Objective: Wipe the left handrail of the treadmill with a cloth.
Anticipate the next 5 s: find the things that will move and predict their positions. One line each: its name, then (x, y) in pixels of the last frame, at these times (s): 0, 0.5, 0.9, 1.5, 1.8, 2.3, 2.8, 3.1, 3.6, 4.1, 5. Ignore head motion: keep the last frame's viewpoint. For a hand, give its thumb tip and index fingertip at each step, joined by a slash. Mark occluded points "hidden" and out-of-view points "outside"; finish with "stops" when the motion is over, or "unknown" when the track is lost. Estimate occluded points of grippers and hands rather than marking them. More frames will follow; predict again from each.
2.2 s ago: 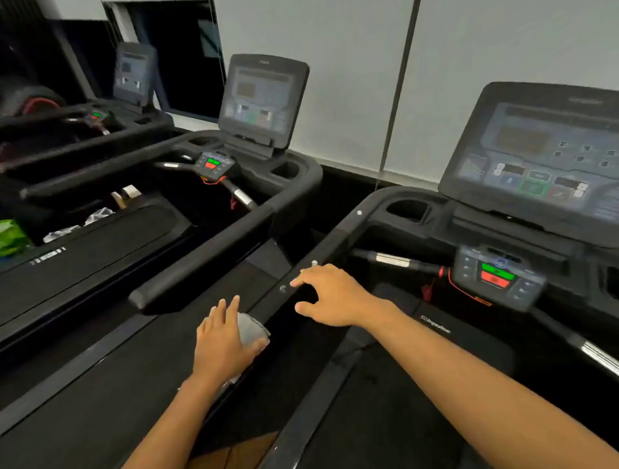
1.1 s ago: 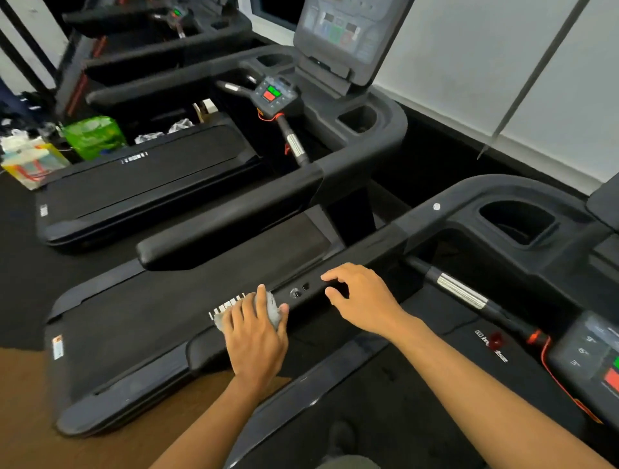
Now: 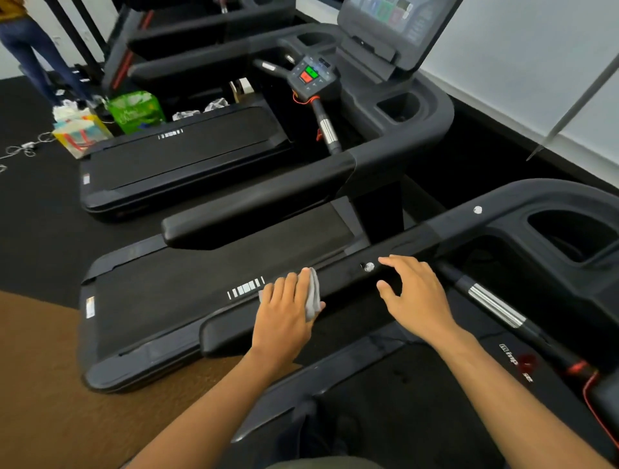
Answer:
grey cleaning cloth: (306, 294) (284, 306) (303, 285) (280, 302) (274, 293) (355, 268) (437, 223) (382, 224) (315, 276) (415, 237) (366, 243)
left hand: (319, 301)/(300, 273) (308, 310)/(274, 286) (353, 281)/(327, 260) (267, 315)/(275, 289) (276, 302)/(264, 274) (365, 274)/(348, 249) (444, 222)/(444, 224) (378, 219)/(387, 232) (327, 272)/(309, 264) (436, 241)/(418, 222) (374, 240)/(363, 262)
right hand: (382, 283)/(384, 258) (371, 276)/(374, 254) (369, 269)/(374, 249) (369, 259)/(377, 239) (374, 246)/(379, 225) (419, 238)/(417, 217) (454, 219)/(449, 204) (462, 216)/(457, 199) (432, 228)/(426, 210) (447, 225)/(446, 203) (460, 228)/(459, 207)

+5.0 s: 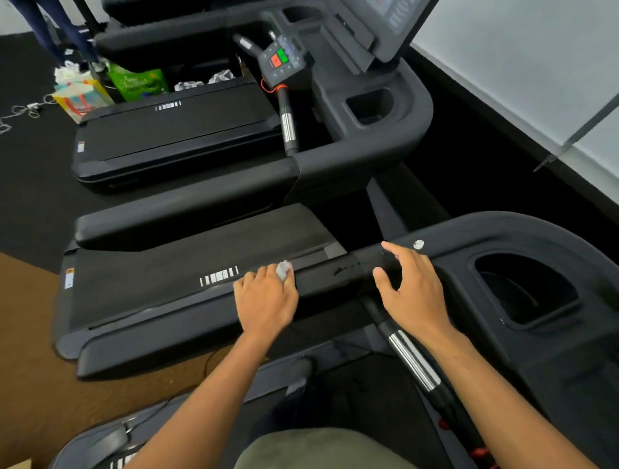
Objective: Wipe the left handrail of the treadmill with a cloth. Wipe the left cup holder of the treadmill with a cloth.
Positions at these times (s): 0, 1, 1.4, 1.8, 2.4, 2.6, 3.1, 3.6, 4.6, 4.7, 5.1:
grey cleaning cloth: (282, 271) (329, 281) (286, 299) (363, 266) (472, 227) (524, 182) (429, 242) (393, 256) (577, 271) (576, 279) (580, 315)
left hand: (287, 270)/(280, 289) (329, 318)/(355, 287) (296, 317)/(304, 275) (392, 273)/(377, 243) (499, 240)/(496, 208) (529, 183)/(535, 179) (425, 254)/(448, 237) (393, 275)/(407, 241) outside outside (603, 350)/(587, 322)
right hand: (379, 270)/(385, 244) (397, 268)/(411, 245) (410, 289)/(422, 264) (451, 300)/(468, 276) (506, 294)/(534, 280) (509, 305)/(539, 294) (489, 288)/(514, 274) (512, 312)/(538, 296) (569, 337)/(609, 337) (572, 341)/(610, 341) (574, 365)/(614, 358)

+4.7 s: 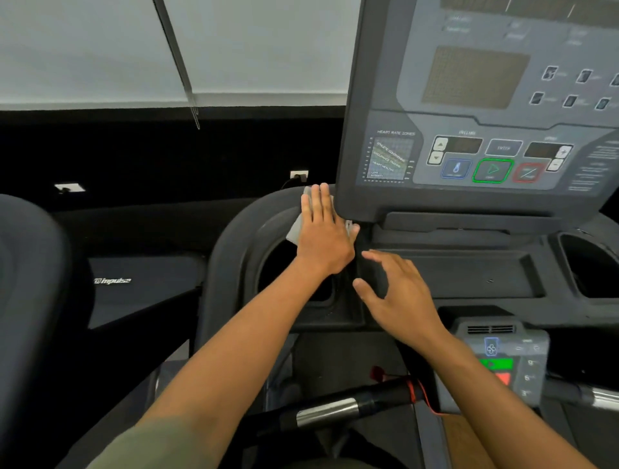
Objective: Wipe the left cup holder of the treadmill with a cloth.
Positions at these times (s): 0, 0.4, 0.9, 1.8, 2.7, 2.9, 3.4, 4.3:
grey cleaning cloth: (309, 222) (338, 248) (312, 322) (333, 271) (245, 267) (257, 238) (252, 261) (240, 312)
left hand: (355, 223)/(333, 193) (369, 261)/(342, 240) (333, 333)/(321, 300) (366, 277)/(345, 246) (263, 276)/(248, 253) (277, 244)/(257, 217) (365, 224)/(363, 196) (265, 315)/(260, 301)
right hand: (358, 282)/(365, 253) (376, 296)/(378, 264) (395, 334)/(391, 300) (398, 327)/(390, 298) (353, 291)/(348, 269) (347, 291)/(341, 270) (365, 300)/(361, 279) (334, 289)/(330, 268)

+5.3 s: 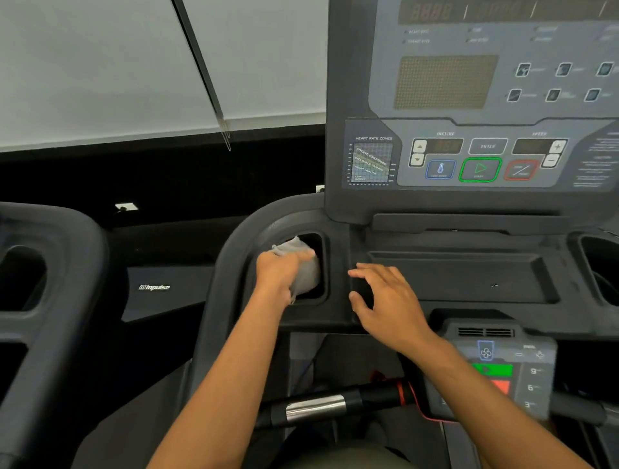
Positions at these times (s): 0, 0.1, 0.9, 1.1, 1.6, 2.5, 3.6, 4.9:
grey cleaning cloth: (299, 265) (308, 259) (305, 248) (304, 255) (304, 263) (304, 277) (306, 290) (301, 234)
left hand: (312, 251)/(301, 256) (313, 259)/(313, 261) (289, 253)/(302, 249) (291, 269)/(311, 252) (306, 284)/(300, 280) (318, 289)/(317, 278) (315, 282)/(319, 290) (312, 255)/(317, 222)
right hand: (354, 294)/(353, 271) (355, 294)/(354, 271) (347, 286)/(346, 265) (346, 282)/(347, 263) (334, 286)/(338, 260) (328, 274)/(336, 257) (330, 276)/(337, 253) (329, 281)/(337, 253)

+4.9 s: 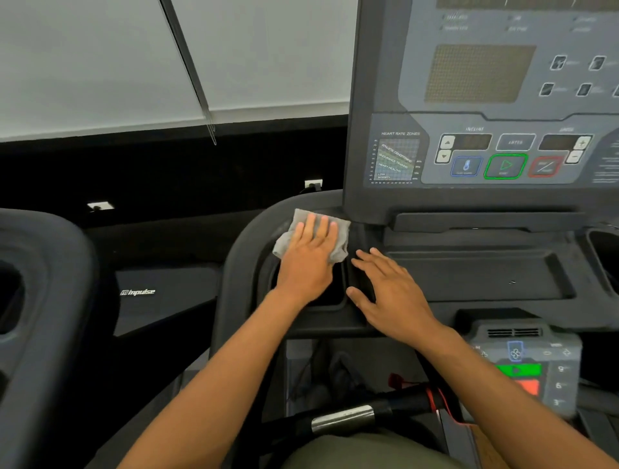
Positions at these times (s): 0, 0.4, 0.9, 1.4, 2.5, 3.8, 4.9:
grey cleaning cloth: (313, 235) (323, 226) (275, 288) (307, 301) (312, 228) (311, 328) (345, 235)
left hand: (326, 258)/(330, 222) (317, 247)/(330, 216) (272, 324)/(280, 294) (320, 292)/(305, 303) (307, 208)/(307, 229) (331, 362)/(339, 310) (350, 234)/(344, 234)
right hand: (351, 285)/(355, 255) (352, 285)/(354, 259) (354, 289)/(355, 261) (357, 291)/(357, 259) (381, 289)/(383, 255) (358, 288)/(346, 264) (408, 295)/(403, 279)

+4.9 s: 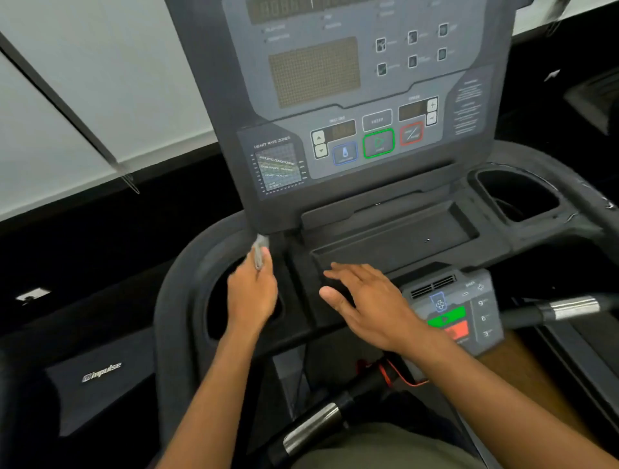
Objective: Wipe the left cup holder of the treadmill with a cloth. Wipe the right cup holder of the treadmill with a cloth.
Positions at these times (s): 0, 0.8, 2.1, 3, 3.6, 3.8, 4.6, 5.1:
grey cleaning cloth: (260, 250) (438, 300) (526, 212) (463, 217) (528, 230) (519, 212) (493, 200) (511, 207)
left hand: (261, 248)/(262, 248) (427, 258)/(439, 270) (523, 227)/(536, 222) (435, 211)/(447, 208) (540, 231)/(543, 229) (540, 230)/(537, 224) (517, 218)/(504, 216) (517, 215)/(507, 215)
right hand: (325, 289)/(326, 272) (458, 294)/(437, 263) (514, 225)/(505, 204) (467, 242)/(442, 227) (539, 272)/(513, 237) (527, 249)/(500, 222) (503, 227)/(486, 204) (505, 235)/(488, 210)

